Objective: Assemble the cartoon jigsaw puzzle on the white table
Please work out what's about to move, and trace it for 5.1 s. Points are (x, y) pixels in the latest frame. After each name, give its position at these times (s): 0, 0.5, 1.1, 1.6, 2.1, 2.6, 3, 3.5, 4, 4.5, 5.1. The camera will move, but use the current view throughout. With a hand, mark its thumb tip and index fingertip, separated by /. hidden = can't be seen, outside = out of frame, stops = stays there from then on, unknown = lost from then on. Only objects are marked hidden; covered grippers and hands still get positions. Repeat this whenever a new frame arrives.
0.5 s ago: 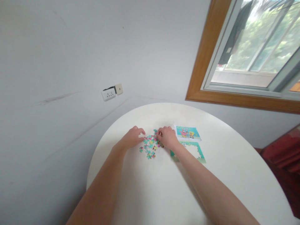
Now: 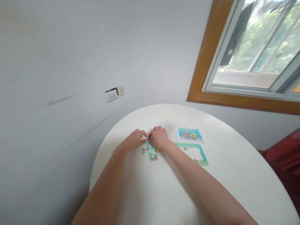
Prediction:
pink and green puzzle piece: hidden hidden hidden hidden hidden hidden (157, 141) (157, 142) (185, 149) (182, 154) (180, 154)
left hand: (145, 140)/(146, 138) (145, 141)/(146, 140) (146, 138)/(147, 137) (145, 140)/(147, 138) (152, 139)/(152, 136) (152, 139)/(151, 138) (152, 138)/(150, 139) (151, 142)/(149, 141) (168, 145)/(169, 145) (176, 159)/(176, 155) (177, 159)/(176, 155)
right hand: (149, 138)/(149, 139) (150, 139)/(148, 138) (155, 132)/(155, 134) (154, 130)/(155, 132) (163, 133)/(160, 134) (164, 137)/(161, 139) (160, 142)/(158, 140) (160, 142)/(158, 141) (186, 149)/(184, 150) (183, 153)/(180, 154) (181, 154)/(180, 153)

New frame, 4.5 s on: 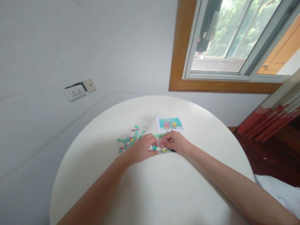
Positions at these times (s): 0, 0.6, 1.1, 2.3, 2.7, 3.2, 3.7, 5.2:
multicolored puzzle piece: hidden hidden hidden hidden (132, 137) (136, 132) (165, 140) (163, 139)
left hand: (157, 152)/(157, 148) (157, 152)/(157, 148) (157, 152)/(156, 148) (121, 126)/(125, 123) (122, 126)/(126, 124) (125, 127)/(129, 125) (152, 144)/(155, 144) (132, 141)/(127, 144)
right hand: (163, 145)/(161, 146) (161, 146)/(161, 145) (166, 145)/(163, 146) (142, 138)/(137, 140) (136, 141)/(133, 139) (142, 135)/(137, 135) (169, 141)/(165, 142) (165, 140)/(160, 140)

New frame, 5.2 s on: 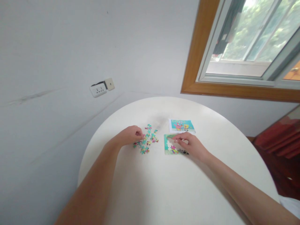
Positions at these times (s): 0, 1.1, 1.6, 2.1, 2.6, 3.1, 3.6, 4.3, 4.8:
multicolored puzzle piece: (175, 139) (153, 134) hidden hidden hidden hidden hidden hidden hidden
yellow and black puzzle piece: hidden hidden (149, 143) (149, 142) (149, 139) (152, 133) (178, 139) (179, 144) (179, 145)
left hand: (145, 137)/(140, 140) (144, 134)/(145, 134) (143, 134)/(144, 134) (142, 137)/(143, 138) (145, 141)/(146, 142) (150, 134)/(149, 136) (164, 141)/(166, 142) (172, 149)/(174, 147) (172, 150)/(174, 148)
right hand: (177, 140)/(172, 140) (156, 137)/(153, 135) (150, 144)/(149, 141) (151, 144)/(150, 143) (155, 139)/(150, 137) (154, 130)/(155, 136) (178, 135)/(180, 140) (182, 145)/(181, 145) (180, 145)/(181, 145)

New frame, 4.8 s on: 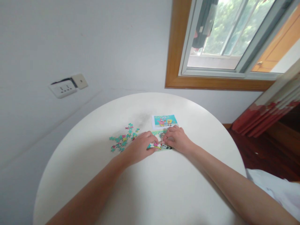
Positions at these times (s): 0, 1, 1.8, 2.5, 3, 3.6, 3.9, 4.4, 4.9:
yellow and black puzzle piece: (163, 142) (165, 142) (161, 139) (134, 137) (128, 143) hidden hidden hidden hidden
left hand: (155, 148)/(157, 145) (155, 147)/(157, 146) (157, 143)/(157, 143) (132, 137)/(130, 139) (126, 143)/(120, 147) (122, 136)/(123, 136) (123, 136)/(124, 136) (118, 141)/(121, 140) (114, 140)/(119, 135)
right hand: (163, 142)/(164, 142) (167, 142)/(167, 142) (163, 138)/(162, 142) (166, 135)/(164, 139) (160, 137)/(157, 139) (144, 141)/(142, 142) (143, 140)/(140, 140) (131, 137)/(128, 137) (132, 137)/(128, 135)

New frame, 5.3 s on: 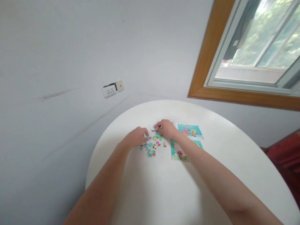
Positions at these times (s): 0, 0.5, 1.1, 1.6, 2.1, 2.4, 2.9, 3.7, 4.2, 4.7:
pink, white and dark puzzle piece: (153, 131) (153, 131) (191, 139) (190, 142) (189, 145) (189, 145) (190, 144) (187, 142) (166, 131) hidden
left hand: (146, 139)/(147, 137) (146, 139)/(148, 137) (150, 139)/(151, 137) (163, 133)/(164, 132) (184, 147)/(186, 142) (184, 147)/(186, 142) (165, 133)/(167, 130) (153, 131)/(155, 129) (152, 134)/(153, 132) (151, 139)/(154, 137)
right hand: (158, 129)/(156, 128) (155, 132)/(154, 130) (191, 139)/(191, 139) (193, 141)/(188, 139) (190, 141)/(188, 144) (190, 142)/(190, 148) (194, 142)/(193, 145) (188, 139)/(188, 144) (168, 129)/(170, 132) (162, 144)/(158, 142)

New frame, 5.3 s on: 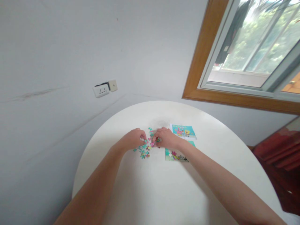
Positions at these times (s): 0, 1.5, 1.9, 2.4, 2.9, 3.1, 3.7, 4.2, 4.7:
bright pink puzzle piece: (153, 144) (177, 146) (177, 150) (177, 149) (178, 146) (174, 145) (170, 146) stops
left hand: (143, 142)/(144, 141) (148, 140)/(149, 139) (168, 152)/(170, 151) (170, 155)/(172, 152) (169, 152)/(172, 151) (168, 148)/(170, 148) (170, 148)/(167, 150) (167, 144)/(166, 147) (167, 144)/(166, 147)
right hand: (156, 145)/(153, 143) (179, 145)/(175, 146) (179, 150)/(177, 151) (180, 151)/(176, 152) (180, 150)/(176, 150) (178, 149)/(173, 148) (173, 146)/(170, 146) stops

